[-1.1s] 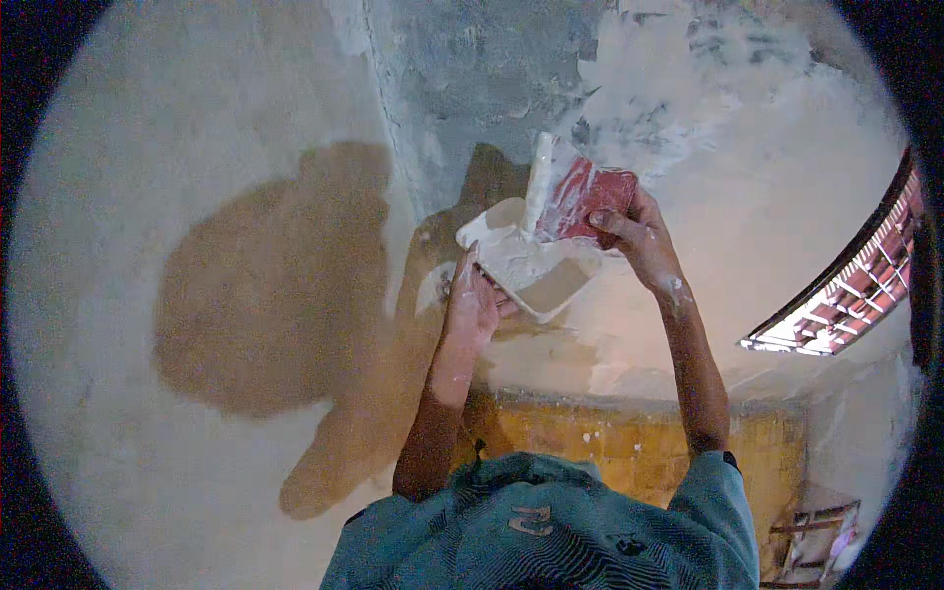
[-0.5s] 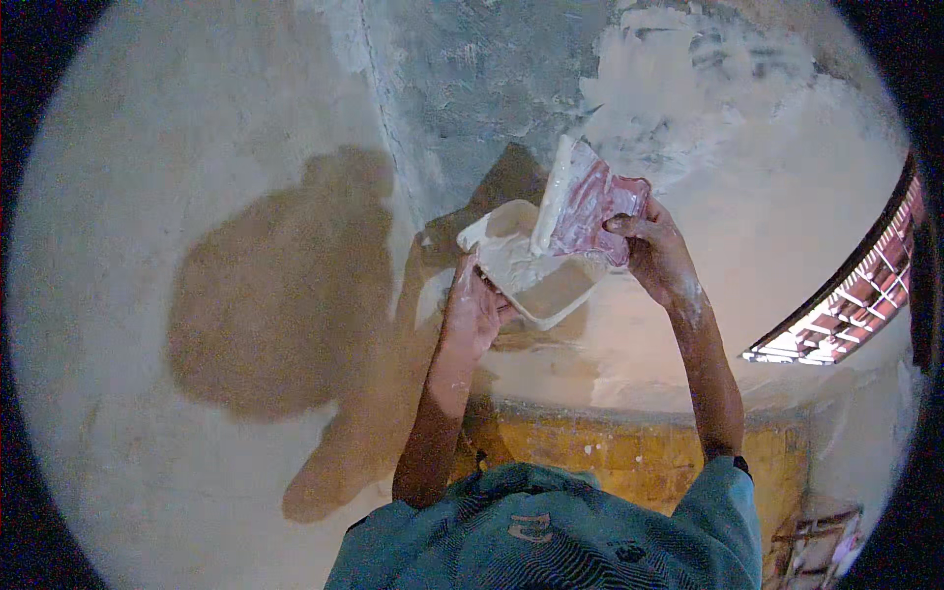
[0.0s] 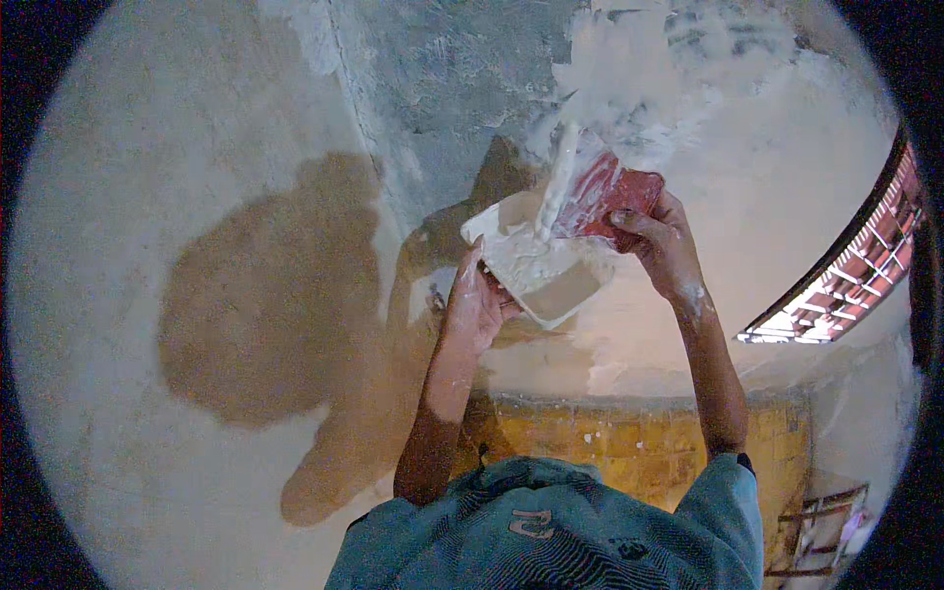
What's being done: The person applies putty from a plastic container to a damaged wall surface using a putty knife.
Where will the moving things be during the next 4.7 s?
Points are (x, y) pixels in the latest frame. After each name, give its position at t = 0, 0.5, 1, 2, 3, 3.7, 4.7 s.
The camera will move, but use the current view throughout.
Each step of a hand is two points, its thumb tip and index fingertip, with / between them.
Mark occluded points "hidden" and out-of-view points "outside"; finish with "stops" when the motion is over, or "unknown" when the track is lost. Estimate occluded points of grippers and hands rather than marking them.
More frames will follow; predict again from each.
white plastic putty container: (537, 261) (543, 251) (530, 249) (521, 265) (522, 279) (515, 286) (512, 301)
red putty knife: (596, 195) (596, 184) (551, 16) (642, 80) (624, 49) (695, 11) (657, 205)
left hand: (475, 239)/(505, 237) (478, 229)/(505, 231) (473, 230)/(499, 231) (466, 255)/(488, 248) (465, 274)/(486, 263) (461, 284)/(486, 268) (462, 294)/(482, 285)
right hand: (621, 213)/(616, 194) (619, 194)/(612, 180) (570, 70)/(547, 30) (653, 128)/(634, 90) (631, 101)/(612, 59) (699, 54)/(692, 9) (650, 228)/(648, 190)

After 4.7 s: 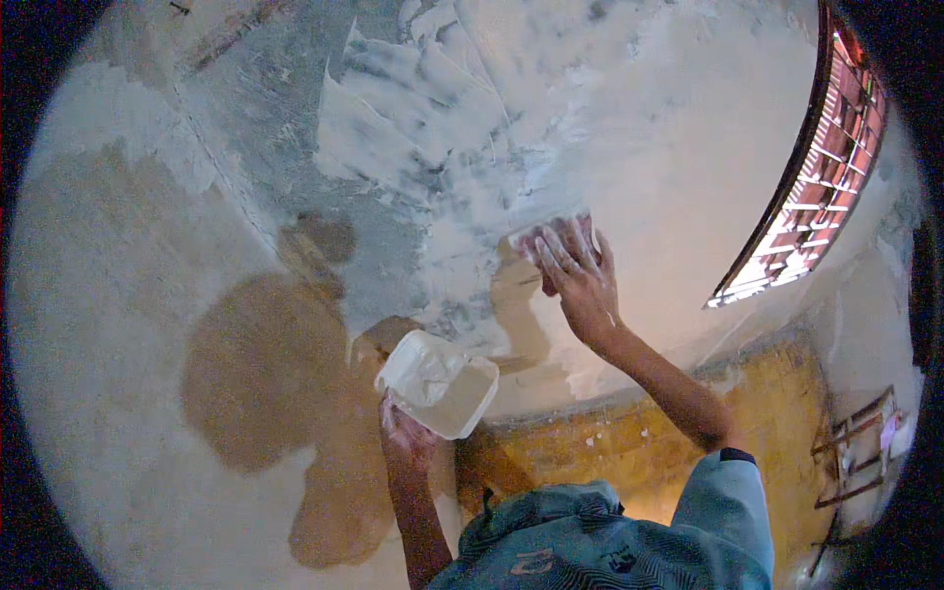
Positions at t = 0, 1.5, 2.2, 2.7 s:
white plastic putty container: (437, 383) (525, 367) (515, 354) (547, 370)
red putty knife: (555, 245) (568, 338) (580, 327) (549, 299)
left hand: (386, 396)/(406, 375) (462, 361)/(484, 347) (472, 371)/(488, 354) (518, 378)/(511, 350)
right hand: (554, 271)/(538, 233) (599, 354)/(562, 339) (590, 325)/(585, 320) (569, 303)/(565, 291)

